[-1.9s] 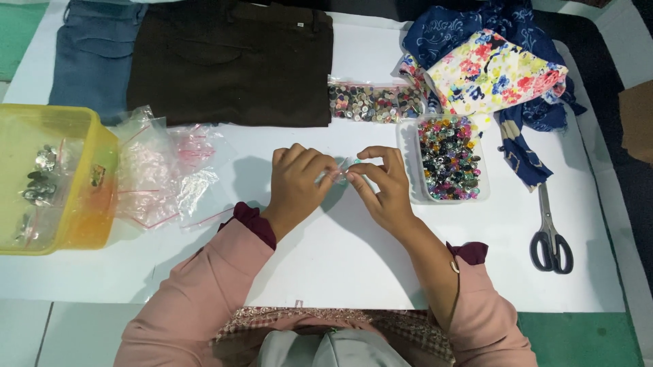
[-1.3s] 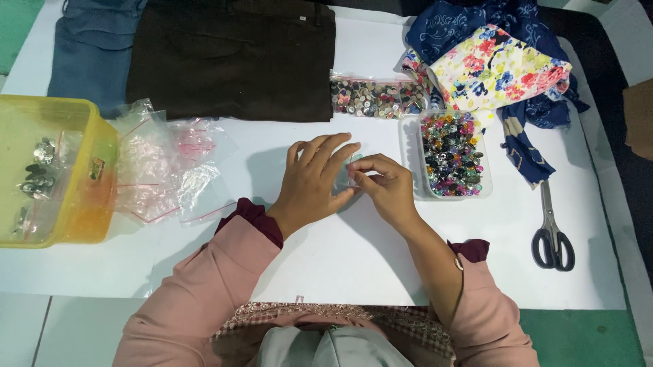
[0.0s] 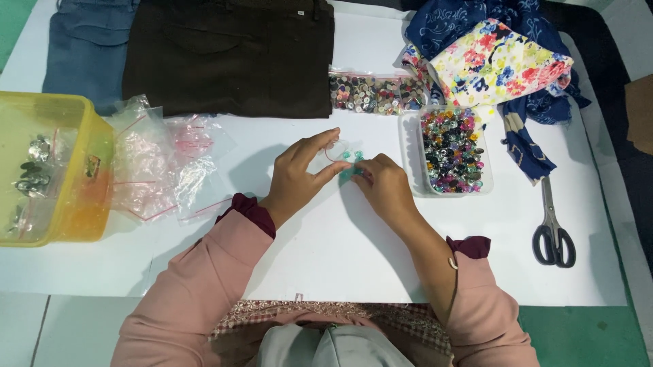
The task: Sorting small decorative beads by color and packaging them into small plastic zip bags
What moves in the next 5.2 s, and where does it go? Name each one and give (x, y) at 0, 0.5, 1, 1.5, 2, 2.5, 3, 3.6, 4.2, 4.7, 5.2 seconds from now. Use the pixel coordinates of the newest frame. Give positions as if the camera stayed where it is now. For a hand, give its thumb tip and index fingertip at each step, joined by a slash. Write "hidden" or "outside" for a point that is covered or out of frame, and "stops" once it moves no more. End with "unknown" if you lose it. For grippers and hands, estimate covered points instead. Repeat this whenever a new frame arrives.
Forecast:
small clear zip bag: (329, 156) (334, 165) (338, 166) (327, 157) (324, 158) (324, 158) (334, 164) (330, 163) (332, 164) (327, 158) (325, 155)
teal bead: (357, 170) (364, 155) hidden hidden hidden hidden hidden hidden hidden hidden hidden
teal bead: hidden hidden hidden hidden (350, 171) (353, 163) (347, 157) hidden hidden hidden hidden
left hand: (346, 164)/(337, 129) (353, 174)/(347, 136) (352, 175)/(351, 138) (349, 165)/(340, 126) (349, 164)/(338, 126) (347, 164)/(336, 126) (349, 174)/(350, 137) (351, 173)/(348, 135) (349, 175)/(347, 135) (347, 166)/(338, 126) (346, 166)/(335, 124)
right hand: (359, 177)/(358, 166) (362, 157)/(364, 147) (361, 157)/(358, 147) (346, 177)/(353, 166) (349, 170)/(352, 163) (352, 158)/(356, 151) (350, 159)/(349, 150) (362, 161)/(362, 150) (350, 158)/(348, 144) (356, 157)/(346, 144) (358, 165)/(348, 160)

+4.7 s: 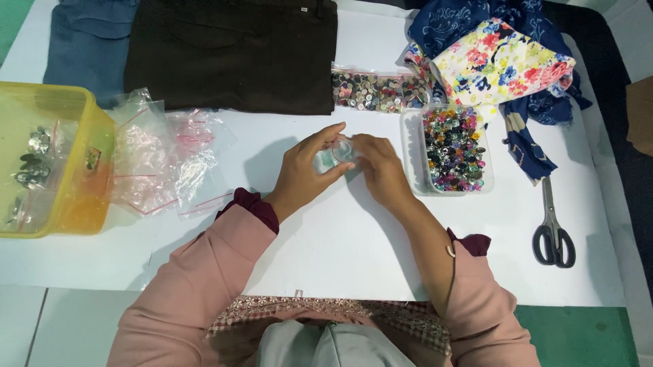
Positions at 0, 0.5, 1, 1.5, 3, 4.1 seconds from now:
small clear zip bag: (331, 156) (329, 153) (339, 163) (341, 162) (36, 204) outside
left hand: (350, 165)/(342, 124) (349, 164)/(339, 122) (357, 179)/(351, 134) (349, 165)/(346, 125) (63, 220)/(23, 205) outside
right hand: (359, 156)/(349, 143) (361, 164)/(352, 159) (360, 156)/(353, 145) (366, 162)/(349, 150) (34, 201)/(13, 178) outside

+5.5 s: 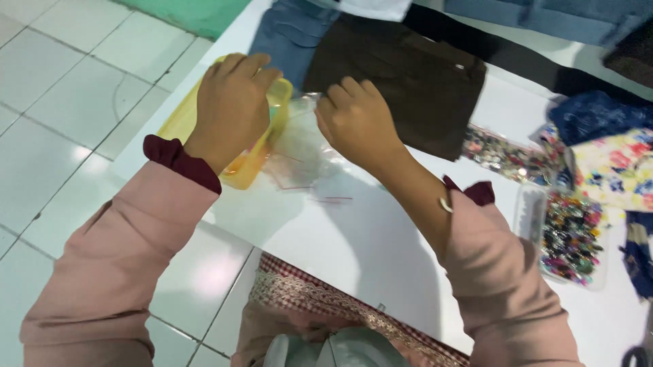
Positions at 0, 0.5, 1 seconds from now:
left hand: (257, 93)/(275, 75) (487, 135)/(508, 129) (544, 209)/(560, 196)
right hand: (319, 106)/(327, 106) (499, 171)/(502, 170) (592, 219)/(594, 206)

